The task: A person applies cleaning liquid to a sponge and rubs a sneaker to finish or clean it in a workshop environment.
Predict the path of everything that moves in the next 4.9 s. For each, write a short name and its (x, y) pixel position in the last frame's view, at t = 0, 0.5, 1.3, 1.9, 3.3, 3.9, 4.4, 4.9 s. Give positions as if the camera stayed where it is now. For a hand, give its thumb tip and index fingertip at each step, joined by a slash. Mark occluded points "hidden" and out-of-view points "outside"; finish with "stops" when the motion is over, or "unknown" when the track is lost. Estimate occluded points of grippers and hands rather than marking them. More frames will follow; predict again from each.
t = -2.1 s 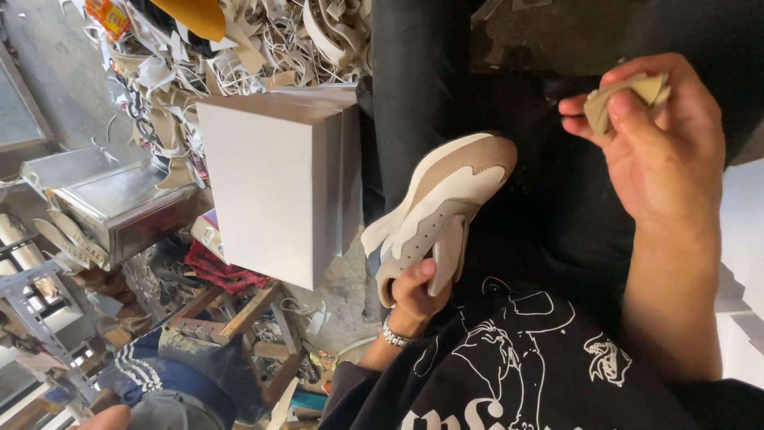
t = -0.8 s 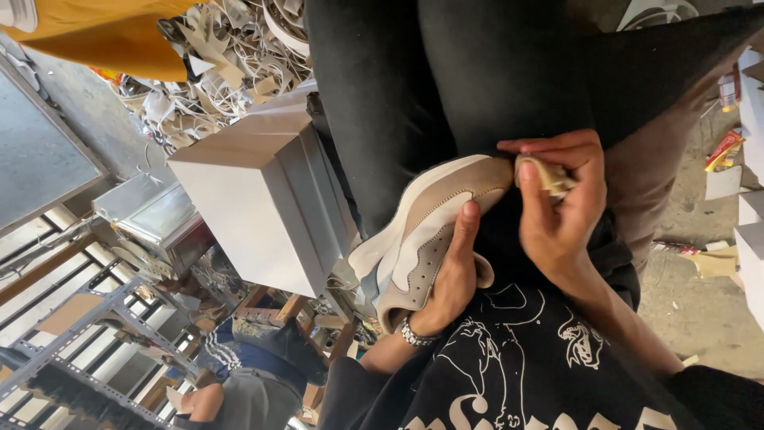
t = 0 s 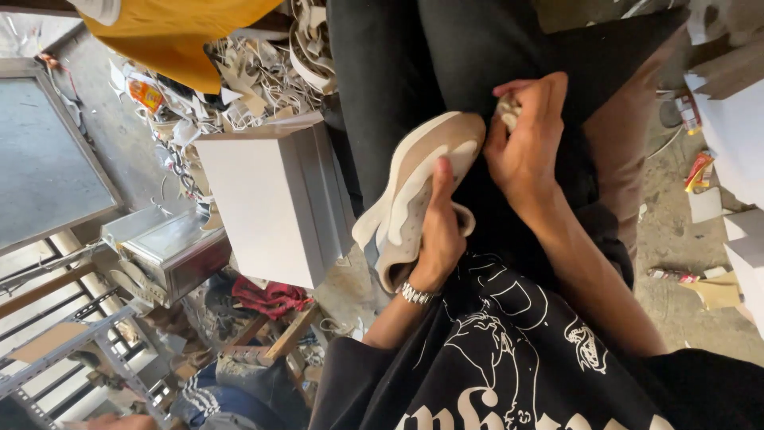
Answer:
white, tan and blue sneaker: (412, 195) (422, 194) (406, 168) (412, 184) (411, 177) (410, 178) (411, 175) (413, 187)
folded tan sponge: (507, 112) (554, 126) (476, 89) (498, 106) (494, 103) (495, 103) (498, 93) (498, 100)
left hand: (439, 160)/(450, 146) (463, 155)/(508, 173) (462, 136)/(472, 184) (456, 199)/(462, 147) (469, 148)/(478, 188) (464, 143)/(477, 198) (468, 141)/(495, 172) (480, 181)/(462, 153)
right hand: (509, 115)/(508, 100) (539, 125)/(540, 116) (454, 87)/(466, 83) (478, 108)/(483, 96) (466, 111)/(476, 96) (472, 98)/(483, 95) (476, 84)/(492, 86) (476, 93)/(495, 96)

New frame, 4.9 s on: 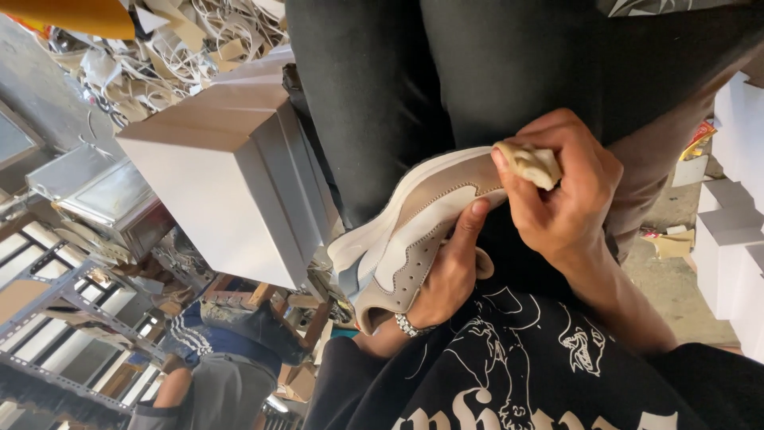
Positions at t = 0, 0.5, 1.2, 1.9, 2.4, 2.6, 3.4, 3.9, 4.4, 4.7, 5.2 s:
white, tan and blue sneaker: (408, 233) (403, 227) (405, 228) (410, 236) (414, 236) (416, 239) (416, 266) (399, 242) (389, 223) (379, 234) (365, 231)
folded tan sponge: (529, 164) (518, 183) (517, 178) (541, 200) (527, 214) (558, 143) (570, 254) (558, 236) (441, 233) (519, 234) (400, 240)
left hand: (485, 225)/(471, 205) (481, 198)/(482, 259) (480, 222)/(491, 194) (488, 211)/(507, 211) (487, 213)/(503, 240) (482, 220)/(503, 225) (479, 289)/(497, 237) (412, 255)/(446, 275) (360, 228)/(456, 193) (310, 230)/(375, 211) (299, 222)/(379, 202)
right hand: (502, 151)/(524, 152) (491, 164)/(508, 166) (486, 162)/(513, 167) (510, 186)/(534, 187) (494, 198)/(514, 189) (532, 127)/(555, 128) (551, 249)/(565, 231) (535, 231)/(551, 211) (445, 223)/(440, 218) (492, 243)/(532, 194) (401, 223)/(393, 216)

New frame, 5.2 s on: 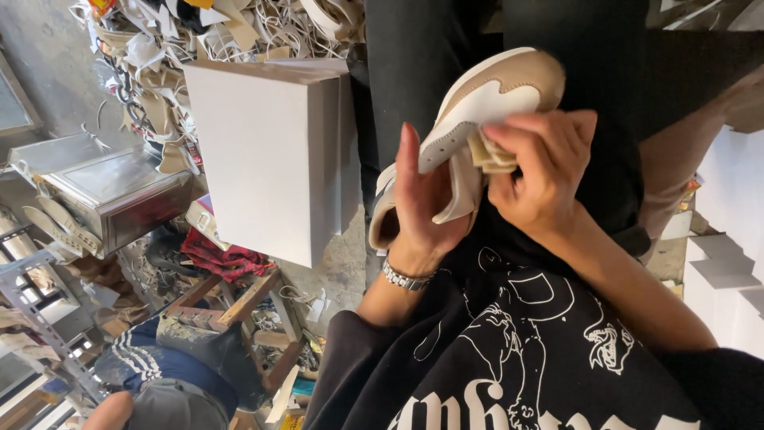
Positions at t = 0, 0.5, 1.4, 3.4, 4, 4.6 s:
white, tan and blue sneaker: (460, 137) (463, 145) (473, 150) (497, 169) (431, 164) (421, 141)
folded tan sponge: (491, 152) (488, 153) (495, 171) (548, 180) (485, 115) (484, 137)
left hand: (394, 124)/(483, 104) (392, 138)/(493, 114) (384, 164)/(498, 132) (562, 196)/(576, 198) (488, 219)/(483, 147) (424, 212)/(435, 153)
right hand: (500, 128)/(487, 129) (493, 132)/(480, 133) (498, 149)/(490, 153) (562, 159)/(573, 155) (500, 112)/(487, 98) (462, 137)/(469, 128)

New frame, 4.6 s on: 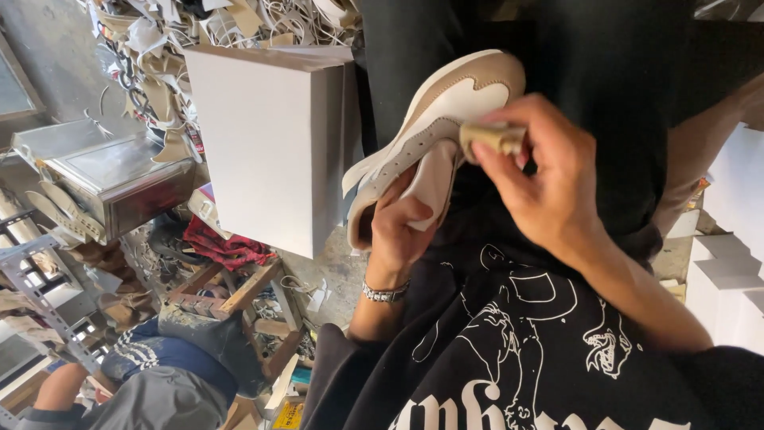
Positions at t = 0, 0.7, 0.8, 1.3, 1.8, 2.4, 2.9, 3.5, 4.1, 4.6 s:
white, tan and blue sneaker: (427, 141) (417, 133) (415, 130) (406, 132) (398, 134) (415, 136) (410, 137) (399, 131) (407, 128) (408, 125)
folded tan sponge: (492, 140) (429, 140) (432, 133) (455, 109) (461, 112) (481, 167) (441, 157) (460, 125) (479, 94) (453, 123)
left hand: (428, 212)/(441, 153) (418, 159)/(424, 130) (427, 191)/(422, 165) (417, 149)/(425, 126) (424, 183)/(419, 142) (406, 180)/(423, 156) (425, 182)/(430, 144) (404, 168)/(411, 142) (406, 157)/(413, 121) (424, 146)/(415, 120)
right hand: (470, 139)/(477, 130) (430, 134)/(430, 133) (422, 121)/(450, 123) (435, 115)/(439, 109) (437, 119)/(443, 109) (470, 164)/(461, 154) (444, 141)/(417, 142) (451, 111)/(443, 123) (481, 97)/(508, 75) (460, 123)/(464, 113)

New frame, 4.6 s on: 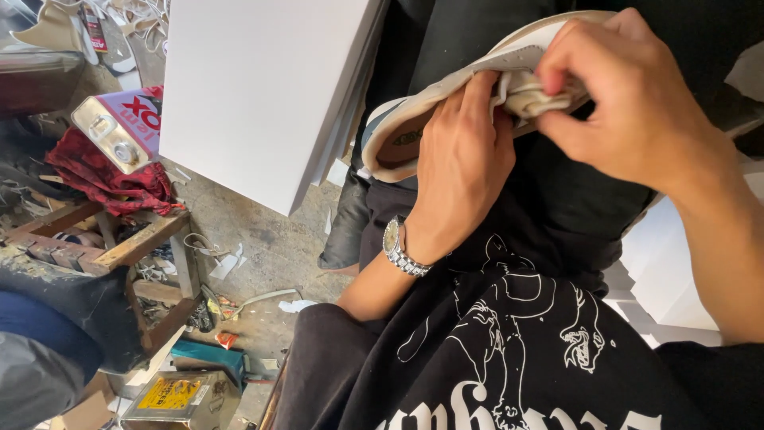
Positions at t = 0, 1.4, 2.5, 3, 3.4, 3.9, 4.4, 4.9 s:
white, tan and blue sneaker: (483, 86) (485, 99) (507, 163) (505, 165) (519, 161) (518, 105) (513, 82) (528, 93)
folded tan sponge: (540, 98) (550, 102) (668, 93) (603, 131) (605, 142) (609, 156) (578, 131) (574, 124)
left hand: (492, 115)/(496, 82) (502, 133)/(522, 86) (548, 221)/(545, 198) (529, 214)/(539, 191) (524, 232)/(501, 236) (525, 133)/(487, 163) (516, 89)/(467, 111) (531, 105)/(468, 130)
right hand: (541, 100)/(565, 89) (545, 109)/(564, 101) (648, 86)/(685, 64) (579, 135)/(571, 137) unknown

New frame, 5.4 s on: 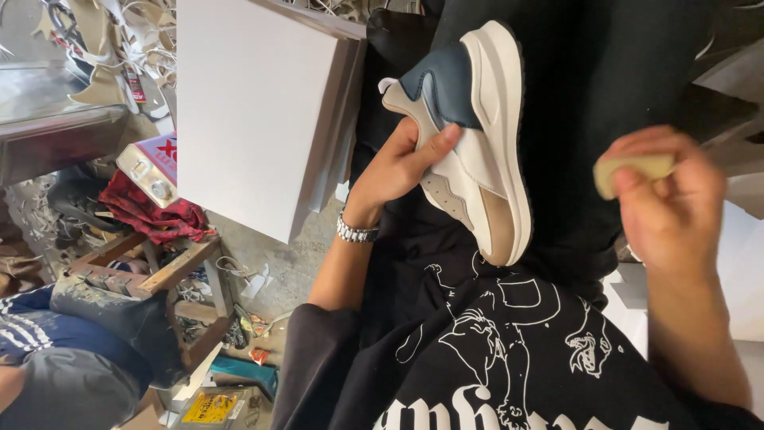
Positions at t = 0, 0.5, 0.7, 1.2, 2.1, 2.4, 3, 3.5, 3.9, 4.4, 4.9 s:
white, tan and blue sneaker: (468, 141) (489, 140) (489, 129) (492, 132) (493, 124) (488, 141) (514, 140) (580, 153) (582, 157) (617, 154) (608, 169)
folded tan sponge: (630, 171) (521, 180) (506, 160) (535, 229) (494, 175) (544, 174) (571, 94) (622, 235) (711, 165) outside (716, 231)
left hand: (455, 131)/(452, 149) (484, 156)/(428, 167) (464, 136)/(452, 163) (461, 136)/(439, 171) (474, 142)/(453, 177) (462, 134)/(463, 147) (507, 155)/(487, 174) (572, 237)/(540, 237) (581, 227)/(561, 222) (624, 253)/(577, 232) (590, 251)/(580, 254)
right hand: (610, 177)/(616, 167) (540, 163)/(529, 153) (530, 158)/(506, 152) (531, 220)/(528, 212) (508, 163)/(495, 164) (518, 175)/(526, 164) (557, 86)/(571, 83) (597, 209)/(622, 196) (642, 176)/(670, 168) (730, 248)/(736, 218) (690, 225)/(697, 211)

